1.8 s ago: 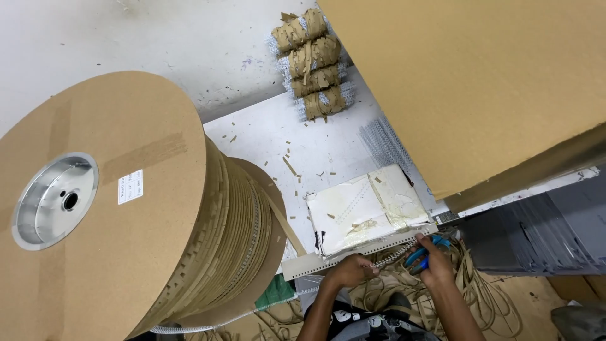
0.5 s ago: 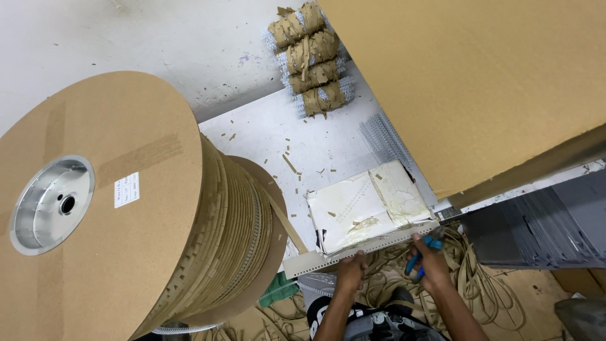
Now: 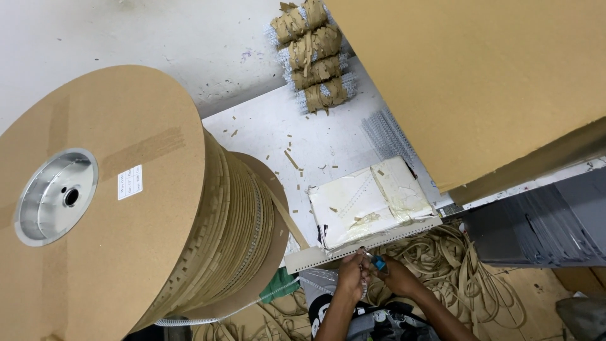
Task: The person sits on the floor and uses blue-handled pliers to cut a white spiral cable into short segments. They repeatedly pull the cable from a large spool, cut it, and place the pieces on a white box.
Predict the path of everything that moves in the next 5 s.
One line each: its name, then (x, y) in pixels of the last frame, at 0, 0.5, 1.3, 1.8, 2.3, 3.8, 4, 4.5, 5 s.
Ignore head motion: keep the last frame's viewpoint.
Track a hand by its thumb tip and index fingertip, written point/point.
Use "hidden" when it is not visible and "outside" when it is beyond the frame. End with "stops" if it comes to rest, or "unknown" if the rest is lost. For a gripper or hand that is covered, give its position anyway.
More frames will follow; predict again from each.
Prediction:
blue-handled pliers: (376, 261) (378, 263) (429, 240) (442, 226) (404, 195) (438, 234) (438, 235) (401, 255) (380, 258)
long white spiral cable: (327, 287) (327, 286) (321, 279) (321, 279) (318, 271) (305, 281) (303, 275) (311, 276) (365, 286)
short white spiral segment: hidden hidden (396, 235) (400, 233) (370, 203) (357, 197) stops
left hand: (361, 254)/(364, 251) (368, 246)/(373, 251) (368, 243)/(370, 243) (368, 248)/(371, 242) (356, 223)/(355, 214) (364, 262)/(362, 273) (363, 255)/(363, 270) (361, 250)/(372, 257) (367, 249)/(371, 253)
right hand: (369, 269)/(369, 261) (374, 269)/(378, 278) (420, 223)/(419, 232) (427, 218)/(425, 219) (393, 186)/(384, 190) (418, 226)/(426, 233) (420, 226)/(427, 234) (389, 258)/(389, 257) (370, 261)/(377, 275)

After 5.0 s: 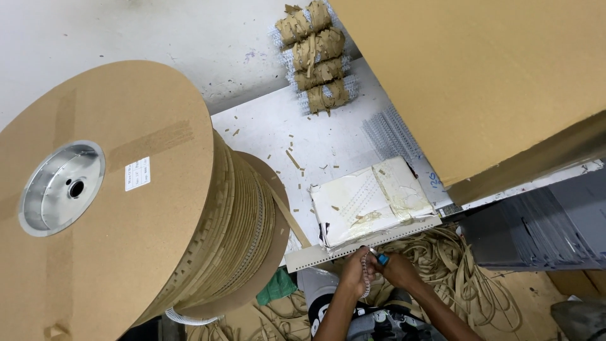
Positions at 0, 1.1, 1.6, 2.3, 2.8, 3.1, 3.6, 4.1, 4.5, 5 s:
blue-handled pliers: (380, 257) (431, 238) (444, 235) (393, 196) (399, 256) (446, 234) (444, 236) (388, 261) (381, 259) (413, 251)
long white spiral cable: (365, 284) (325, 270) (316, 271) (315, 272) (323, 273) (301, 294) (293, 292) (296, 290) (296, 288) (298, 285)
short white spiral segment: hidden (396, 237) (405, 244) (364, 194) (360, 197) stops
left hand: (368, 247)/(372, 252) (371, 247)/(375, 248) (380, 255)/(384, 252) (359, 228)/(362, 219) (380, 240)/(404, 258) (387, 280)/(385, 283) (361, 250)/(364, 265) (365, 252)/(372, 251) (370, 243)/(376, 254) (366, 242)/(381, 250)
right hand: (371, 260)/(377, 274) (423, 225)/(423, 229) (430, 223)/(433, 229) (376, 193)/(374, 190) (384, 265)/(387, 269) (429, 225)/(434, 228) (429, 228)/(436, 235) (395, 274)/(386, 265) (373, 264)/(379, 278) (396, 246)/(398, 260)

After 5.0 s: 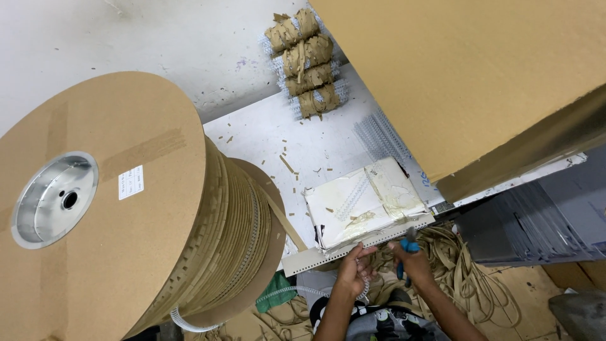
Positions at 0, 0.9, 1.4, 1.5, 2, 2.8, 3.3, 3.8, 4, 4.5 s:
blue-handled pliers: (408, 248) (430, 237) (413, 207) (404, 204) (399, 216) (436, 233) (433, 234) (387, 258) (376, 255) (377, 256)
long white spiral cable: (295, 288) (295, 289) (289, 291) (288, 294) (286, 291) (289, 296) (281, 308) (285, 295) (284, 305) (280, 304)
short white spiral segment: (388, 240) (395, 238) (377, 224) (373, 214) (359, 198) hidden hidden hidden hidden hidden
left hand: (361, 242)/(377, 249) (369, 247)/(372, 246) (354, 226)/(355, 228) (353, 223)/(353, 218) (357, 227)/(377, 230) (368, 270)/(369, 276) (357, 252)/(362, 266) (362, 251)/(369, 253) (362, 252)/(363, 248) (364, 253)/(364, 248)
right hand: (391, 244)/(393, 258) (416, 225)/(419, 229) (400, 198)/(397, 199) (390, 197)/(385, 196) (381, 223)/(378, 220) (419, 224)/(427, 231) (417, 225)/(427, 228) (379, 266)/(379, 255) (380, 267)/(370, 255) (373, 262)/(374, 272)

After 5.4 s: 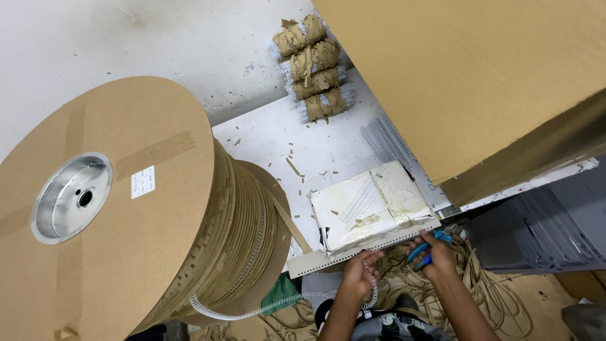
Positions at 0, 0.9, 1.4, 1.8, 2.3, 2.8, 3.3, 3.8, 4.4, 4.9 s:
blue-handled pliers: (433, 242) (451, 229) (403, 200) (394, 248) (440, 238) (439, 237) (397, 258) (383, 261) (434, 241) (437, 239)
short white spiral segment: (398, 242) (409, 238) (374, 210) (362, 203) hidden hidden hidden hidden hidden hidden
left hand: (371, 252)/(374, 250) (384, 254)/(386, 249) (362, 234)/(363, 224) (366, 236)/(393, 249) (393, 281)/(399, 283) (369, 265)/(369, 267) (367, 258)/(375, 259) (370, 249)/(373, 257) (372, 252)/(374, 250) (372, 249)/(372, 247)
right hand: (421, 230)/(421, 234) (436, 221)/(436, 225) (386, 200)/(383, 198) (382, 259)/(375, 261) (422, 232)/(424, 235) (423, 228)/(428, 236) (387, 264)/(387, 260) (376, 265)/(384, 279) (425, 225)/(422, 233) (426, 223)/(426, 230)

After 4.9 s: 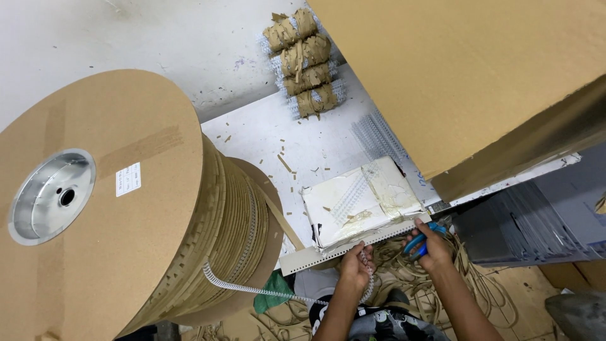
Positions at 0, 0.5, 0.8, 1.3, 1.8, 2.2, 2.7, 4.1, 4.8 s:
blue-handled pliers: (427, 234) (436, 230) (422, 209) (390, 202) (416, 238) (429, 231) (428, 235) (374, 259) (426, 235)
long white spiral cable: (287, 296) (284, 290) (282, 291) (278, 289) (289, 298) (285, 297) (273, 306) (280, 315) (283, 307)
short white spiral segment: (391, 236) (401, 245) (383, 222) (362, 207) hidden hidden hidden hidden hidden
left hand: (363, 245)/(364, 243) (376, 265)/(377, 261) (359, 230)/(359, 229) (355, 228)/(358, 225) (384, 264)/(384, 269) (362, 265)/(359, 270) (356, 248)/(350, 267) (363, 244)/(366, 251) (367, 247)/(368, 247)
right hand: (416, 218)/(416, 225) (423, 225)/(424, 228) (410, 200)/(403, 200) (374, 204)/(369, 200) (400, 234)/(402, 235) (410, 225)/(420, 230) (411, 225)/(422, 232) (367, 265)/(372, 277) (416, 220)/(415, 225)

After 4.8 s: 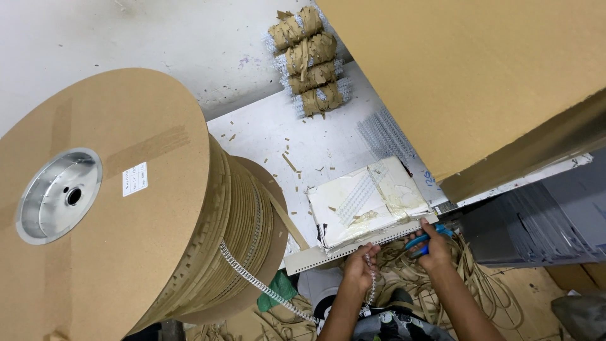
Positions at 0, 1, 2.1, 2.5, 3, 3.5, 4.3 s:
blue-handled pliers: (432, 234) (403, 195) (436, 232) (438, 233) (406, 251) (377, 258) (431, 236)
long white spiral cable: (287, 304) (281, 277) (287, 283) (288, 275) (282, 269) (279, 266) (286, 264)
short white spiral segment: (398, 237) (370, 202) hidden hidden hidden hidden hidden
left hand: (372, 245)/(373, 245) (354, 219)/(356, 217) (359, 257)/(366, 245) (353, 263)/(363, 243) (359, 257)/(366, 245) (363, 254)/(363, 256) (372, 246)/(381, 248)
right hand: (422, 218)/(420, 223) (388, 193)/(385, 192) (420, 224)/(430, 228) (422, 226)/(430, 229) (395, 255)/(390, 257) (377, 269)/(374, 267) (417, 225)/(418, 228)

